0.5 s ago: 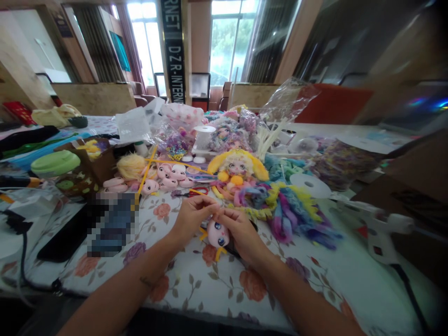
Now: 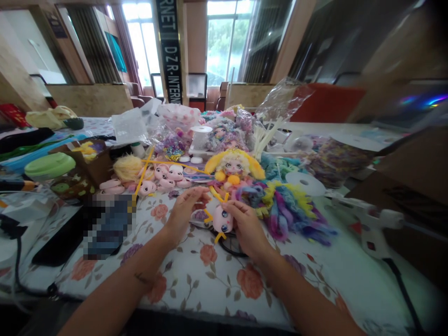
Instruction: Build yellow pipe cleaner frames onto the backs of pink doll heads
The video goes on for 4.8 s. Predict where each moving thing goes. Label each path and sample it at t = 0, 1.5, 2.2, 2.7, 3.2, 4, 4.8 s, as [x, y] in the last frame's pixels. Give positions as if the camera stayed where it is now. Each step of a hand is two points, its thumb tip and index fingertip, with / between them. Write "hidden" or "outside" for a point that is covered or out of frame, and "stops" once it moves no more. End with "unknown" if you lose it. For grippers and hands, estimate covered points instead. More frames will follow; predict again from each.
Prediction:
left hand: [204, 189]/[209, 191] outside [216, 201]/[215, 205] [197, 186]/[199, 188] [214, 204]/[214, 205] stops
right hand: [221, 204]/[223, 211] [230, 199]/[233, 204] [218, 209]/[221, 218] [221, 206]/[224, 213] [224, 202]/[225, 207] [217, 209]/[217, 208] [213, 217]/[213, 217]

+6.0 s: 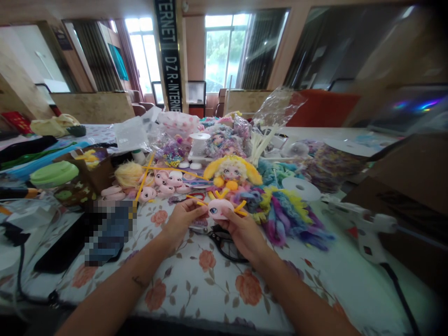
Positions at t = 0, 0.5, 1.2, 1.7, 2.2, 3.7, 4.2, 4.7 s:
pink doll head with yellow pipe cleaner frame: [220, 209] [220, 209] [210, 223] [208, 224] [210, 223] [192, 195] [203, 203] [187, 196]
left hand: [208, 208]/[207, 207] [209, 208]/[207, 209] [206, 206]/[208, 206] [208, 207]/[208, 211] [201, 199]/[208, 202] [187, 189]/[193, 193] [198, 196]/[203, 200] [190, 192]/[190, 190]
right hand: [224, 207]/[220, 201] [225, 206]/[222, 197] [211, 220]/[208, 214] [208, 221]/[206, 219] [211, 218]/[207, 211] [227, 227]/[218, 212] unknown

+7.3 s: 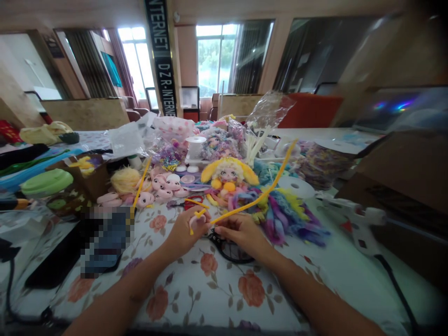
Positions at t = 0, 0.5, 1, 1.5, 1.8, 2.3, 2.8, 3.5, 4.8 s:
pink doll head with yellow pipe cleaner frame: [199, 219] [201, 221] [188, 211] [191, 213] [185, 209] [177, 208] [188, 207] [201, 224] [204, 206]
long yellow pipe cleaner: [258, 201] [251, 205] [234, 197] [286, 220] [271, 213] [250, 259] [242, 258] [243, 259] [245, 263]
large black-handled scissors: [227, 245] [227, 245] [227, 245] [227, 245] [227, 245] [227, 245] [232, 229] [240, 226] [229, 218]
left hand: [211, 224]/[209, 222] [212, 224]/[211, 222] [204, 212]/[199, 208] [204, 216]/[201, 212] [201, 214]/[196, 208] [183, 197]/[178, 194] [188, 205]/[190, 196] [206, 212]/[209, 210] [197, 213]/[204, 201]
right hand: [215, 229]/[216, 229] [222, 220]/[216, 221] [231, 274]/[218, 274] [222, 221]/[215, 222] [224, 219]/[216, 221] [229, 227]/[220, 223] [235, 227]/[229, 225] [208, 215]/[206, 212] [229, 217]/[221, 205]

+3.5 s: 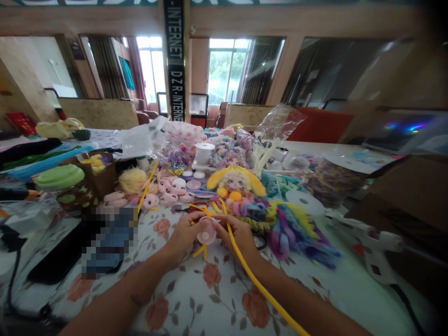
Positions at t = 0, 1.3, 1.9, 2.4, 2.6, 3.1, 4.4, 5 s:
pink doll head with yellow pipe cleaner frame: [206, 232] [210, 213] [212, 212] [216, 220] [216, 220] [208, 215] [216, 225] [215, 225]
long yellow pipe cleaner: [251, 274] [252, 278] [221, 285] stops
white hot glue gun: [374, 248] [374, 248] [374, 248] [374, 248] [381, 245] [284, 276] [247, 285] [247, 284]
large black-handled scissors: [246, 238] [237, 228] [242, 237] stops
left hand: [213, 220]/[214, 218] [203, 220]/[210, 208] [203, 215]/[208, 202] [208, 224]/[213, 205] [208, 227]/[212, 204] [202, 212]/[210, 205] [205, 221]/[212, 209] [204, 220]/[213, 209]
right hand: [214, 224]/[212, 220] [234, 227]/[226, 214] [298, 232]/[290, 224] [354, 250]/[369, 258] [360, 252]/[370, 266] [258, 280]/[250, 295] [228, 292]/[224, 310] [228, 294]/[229, 319]

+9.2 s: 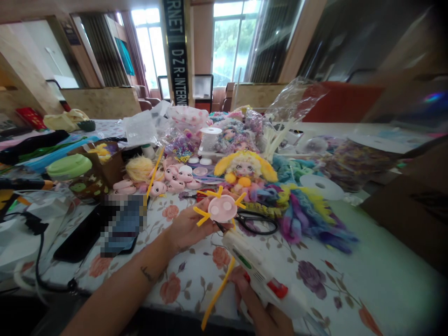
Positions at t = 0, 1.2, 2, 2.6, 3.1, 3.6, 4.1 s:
pink doll head with yellow pipe cleaner frame: [223, 209] [220, 206] [218, 206] [218, 206] [218, 204] [214, 199] [210, 197]
white hot glue gun: hidden [266, 274] [269, 272] [272, 272] [272, 271] [399, 276] [393, 227]
left hand: [212, 208]/[223, 192] [210, 204]/[223, 190] [210, 202]/[223, 189] [209, 203]/[224, 190] [208, 202]/[222, 190] [207, 204]/[214, 188] [202, 199]/[206, 185]

